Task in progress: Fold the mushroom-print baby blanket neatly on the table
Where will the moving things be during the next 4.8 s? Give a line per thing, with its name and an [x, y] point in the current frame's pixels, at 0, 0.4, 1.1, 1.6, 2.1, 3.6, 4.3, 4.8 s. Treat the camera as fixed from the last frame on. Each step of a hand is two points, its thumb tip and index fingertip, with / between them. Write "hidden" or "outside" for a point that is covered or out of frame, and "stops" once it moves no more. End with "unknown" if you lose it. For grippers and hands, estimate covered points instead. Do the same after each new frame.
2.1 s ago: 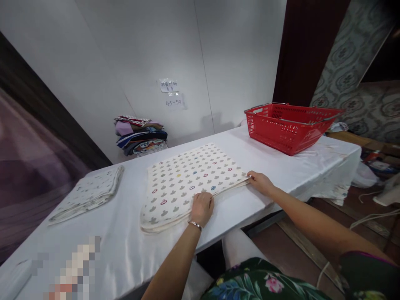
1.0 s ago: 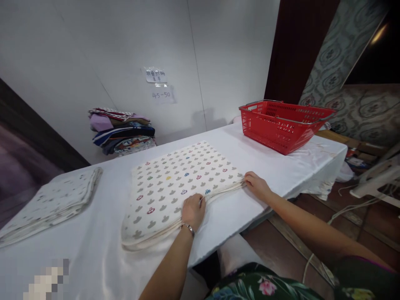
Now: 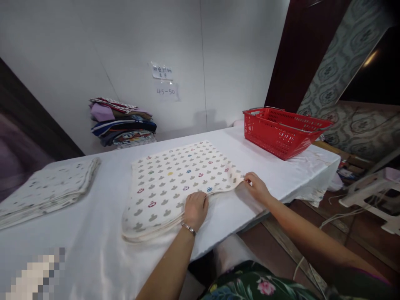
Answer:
left hand: [206, 197]/[207, 199] [208, 196]/[209, 199] [205, 193]/[206, 195] [205, 195]/[206, 196] [210, 202]/[210, 202] [181, 170]/[177, 166] [222, 187]/[220, 186] [221, 184]/[220, 186]
right hand: [245, 181]/[244, 182] [253, 185]/[253, 188] [251, 185]/[249, 186] [246, 185]/[242, 183] [248, 186]/[244, 186] [213, 154]/[213, 151] [246, 169]/[244, 169] [242, 180]/[238, 177]

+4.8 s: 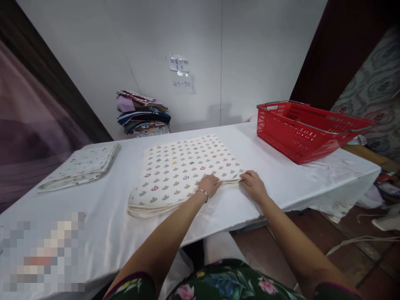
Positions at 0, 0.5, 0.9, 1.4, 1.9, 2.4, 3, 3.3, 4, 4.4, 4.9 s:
left hand: [220, 182]/[219, 183] [226, 186]/[229, 188] [231, 182]/[232, 185] [234, 185]/[236, 187] [233, 184]/[235, 187] [233, 185]/[235, 188] [234, 185]/[235, 187] [234, 186]/[235, 189] [234, 188]/[235, 190] [226, 189]/[228, 185] [223, 184]/[226, 184]
right hand: [243, 181]/[240, 177] [243, 179]/[240, 177] [243, 179]/[239, 178] [242, 180]/[238, 178] [250, 184]/[247, 181] [246, 180]/[246, 181] [248, 181]/[248, 183] [251, 181]/[250, 183] stops

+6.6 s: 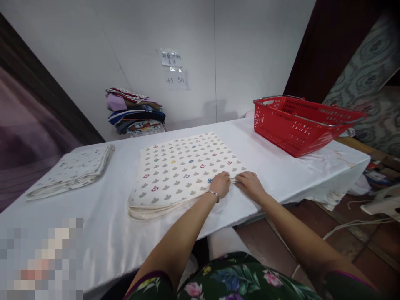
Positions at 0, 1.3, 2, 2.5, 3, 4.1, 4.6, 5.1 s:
left hand: [230, 181]/[231, 184] [232, 184]/[232, 185] [213, 186]/[216, 186] [209, 189]/[216, 190] [214, 188]/[216, 190] [229, 187]/[231, 188] [219, 187]/[221, 188] [218, 191]/[223, 189]

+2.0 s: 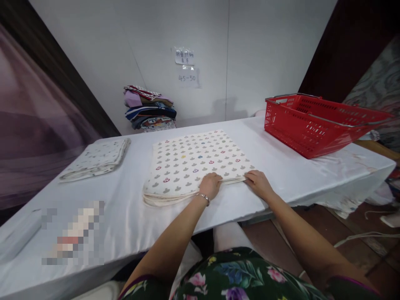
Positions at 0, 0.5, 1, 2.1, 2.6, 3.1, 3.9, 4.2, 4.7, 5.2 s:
left hand: [221, 181]/[223, 181] [217, 184]/[223, 185] [222, 183]/[224, 185] [236, 183]/[238, 185] [226, 182]/[228, 184] [225, 187]/[230, 184] [232, 183]/[233, 185] [232, 188]/[232, 182] [226, 185]/[227, 185] [226, 181]/[227, 184]

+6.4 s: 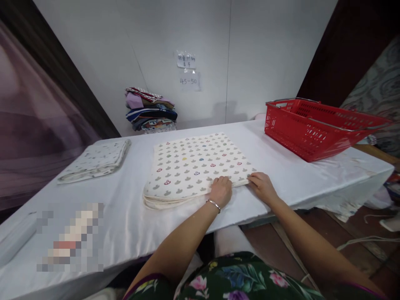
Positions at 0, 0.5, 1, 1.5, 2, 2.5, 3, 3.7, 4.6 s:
left hand: [229, 187]/[230, 187] [229, 188]/[229, 186] [207, 193]/[210, 191] [208, 191]/[208, 192] [212, 189]/[212, 192] [207, 189]/[213, 188] [213, 191]/[215, 190] [210, 192]/[213, 192] [212, 192]/[216, 190]
right hand: [249, 183]/[246, 180] [235, 188]/[230, 184] [231, 186]/[228, 185] stops

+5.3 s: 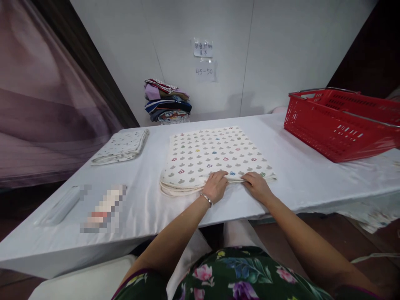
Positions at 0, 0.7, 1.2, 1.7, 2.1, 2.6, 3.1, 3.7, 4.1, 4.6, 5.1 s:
left hand: [226, 182]/[228, 183] [232, 183]/[235, 183] [236, 181]/[237, 183] [223, 183]/[228, 183] [215, 181]/[223, 178] [216, 183]/[222, 180] [216, 184]/[223, 181] [222, 185]/[225, 185] [222, 188]/[224, 187] [226, 186]/[226, 188] [224, 184]/[225, 183]

